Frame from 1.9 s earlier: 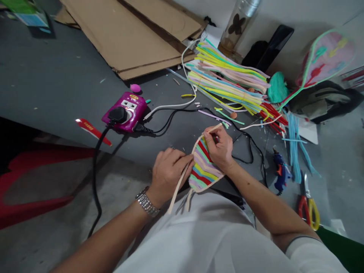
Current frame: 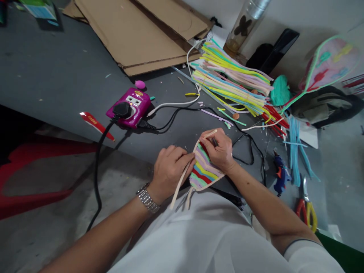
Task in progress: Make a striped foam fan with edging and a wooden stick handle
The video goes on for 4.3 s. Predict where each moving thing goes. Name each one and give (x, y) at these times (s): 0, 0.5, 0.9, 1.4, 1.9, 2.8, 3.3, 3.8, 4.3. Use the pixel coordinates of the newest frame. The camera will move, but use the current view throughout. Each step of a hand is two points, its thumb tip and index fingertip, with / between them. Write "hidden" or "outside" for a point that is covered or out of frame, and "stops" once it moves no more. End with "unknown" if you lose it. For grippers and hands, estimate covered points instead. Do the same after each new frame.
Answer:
short beige stick: (209, 134) (215, 133) (212, 141) (210, 143) (210, 143) (208, 143) (205, 132) (222, 143) (209, 136)
right hand: (201, 137)/(202, 142) (205, 136)/(206, 140) (204, 143)/(201, 143) (202, 144)/(199, 146) (202, 145)/(199, 146) (202, 143)/(198, 144) (198, 136)/(200, 141) (215, 143)/(212, 143) (204, 139)/(203, 143)

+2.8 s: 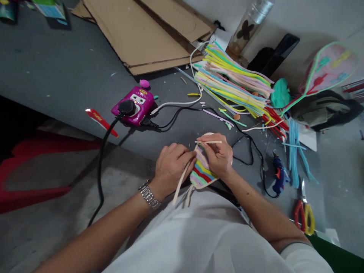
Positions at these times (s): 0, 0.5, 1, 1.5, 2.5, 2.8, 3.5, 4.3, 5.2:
striped teardrop fan: (205, 162) (205, 163) (207, 161) (207, 161) (207, 161) (207, 161) (213, 160) (215, 163) (211, 163)
short beige stick: (209, 142) (207, 131) (223, 142) (211, 136) (216, 145) (211, 142) (257, 127) (252, 134) (252, 134)
blue hot glue gun: (279, 174) (279, 174) (279, 174) (279, 174) (279, 174) (279, 174) (279, 174) hidden (244, 164)
beige edging strip: (184, 173) (185, 172) (185, 172) (185, 172) (184, 173) (183, 174) (181, 166) (180, 153) (180, 150)
right hand: (203, 142)/(200, 143) (200, 135)/(202, 139) (217, 142)/(213, 142) (205, 138)/(204, 142) (211, 146)/(207, 144) (207, 143)/(203, 143) (253, 134)/(251, 133) unknown

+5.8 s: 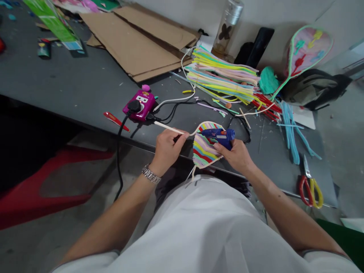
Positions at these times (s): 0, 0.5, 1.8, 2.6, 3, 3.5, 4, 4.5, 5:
blue hot glue gun: (220, 137) (218, 137) (217, 138) (217, 140) (217, 141) (217, 143) stops
beige edging strip: (179, 132) (178, 130) (182, 135) (183, 137) (184, 140) (184, 141) (185, 145) (188, 148) (187, 152)
left hand: (187, 134)/(189, 137) (187, 133)/(188, 137) (188, 137)/(190, 139) (190, 139)/(193, 142) (191, 141)/(193, 142) (191, 142)/(193, 142) (193, 143)/(194, 141) (190, 148)/(192, 145) (190, 150)/(193, 148)
right hand: (214, 144)/(216, 147) (212, 143)/(216, 147) (213, 146)/(214, 145) (212, 148)/(213, 146) (213, 149)/(213, 149) (212, 151)/(213, 150) stops

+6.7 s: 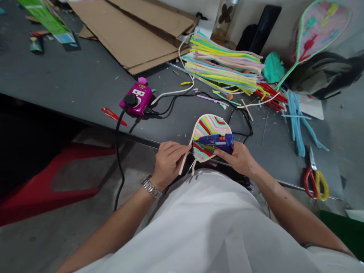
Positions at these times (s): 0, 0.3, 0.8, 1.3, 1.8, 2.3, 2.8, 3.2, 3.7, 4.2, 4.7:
blue hot glue gun: (218, 142) (218, 142) (219, 143) (219, 144) (219, 145) (219, 147) (220, 149) (220, 149) (221, 150) (221, 152) (220, 155)
beige edging strip: (187, 152) (189, 153) (192, 154) stops
left hand: (188, 152)/(192, 148) (189, 153)/(195, 150) (192, 156)/(197, 151) (191, 155)/(195, 152) (191, 156)/(194, 153) (192, 158)/(195, 155) (193, 162)/(197, 157) (191, 160)/(196, 157) stops
right hand: (213, 150)/(212, 144) (214, 151)/(211, 144) (214, 152)/(213, 146) (213, 153)/(212, 147) (214, 154)/(213, 149) (215, 157)/(212, 150) (214, 157)/(213, 151) (215, 159)/(213, 152) (215, 159)/(213, 151) (216, 161)/(214, 152) (216, 163)/(213, 154)

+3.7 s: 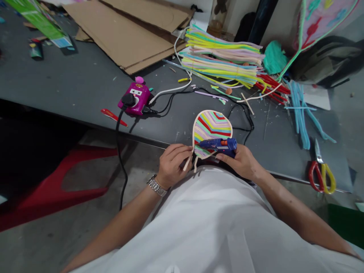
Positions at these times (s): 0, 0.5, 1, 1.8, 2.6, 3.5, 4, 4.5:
blue hot glue gun: (221, 146) (221, 148) (220, 151) (221, 155) (222, 153) (222, 158) (221, 158) (220, 161)
right hand: (215, 155)/(213, 147) (215, 157)/(215, 148) (215, 159)/(213, 150) (218, 164)/(216, 157) (217, 162)/(215, 154) (220, 165)/(225, 167) stops

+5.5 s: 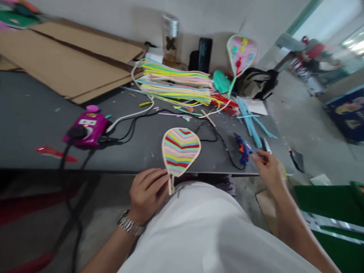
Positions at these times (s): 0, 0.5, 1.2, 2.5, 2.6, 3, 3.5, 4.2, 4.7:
beige edging strip: (169, 174) (168, 167) (169, 169) stops
left hand: (167, 180)/(170, 178) (171, 180)/(171, 176) (163, 158)/(167, 154) (165, 161)/(169, 151) (166, 162)/(169, 148) (166, 162)/(167, 141) (167, 163)/(170, 142) (168, 166)/(169, 142) (170, 165)/(170, 142)
right hand: (250, 153)/(251, 156) (170, 185)/(175, 178) (178, 177)/(176, 181) (183, 182)/(179, 184) (183, 182)/(180, 184) (184, 183)/(180, 184) (184, 183)/(181, 187) (184, 183)/(180, 187) (175, 184)/(180, 191)

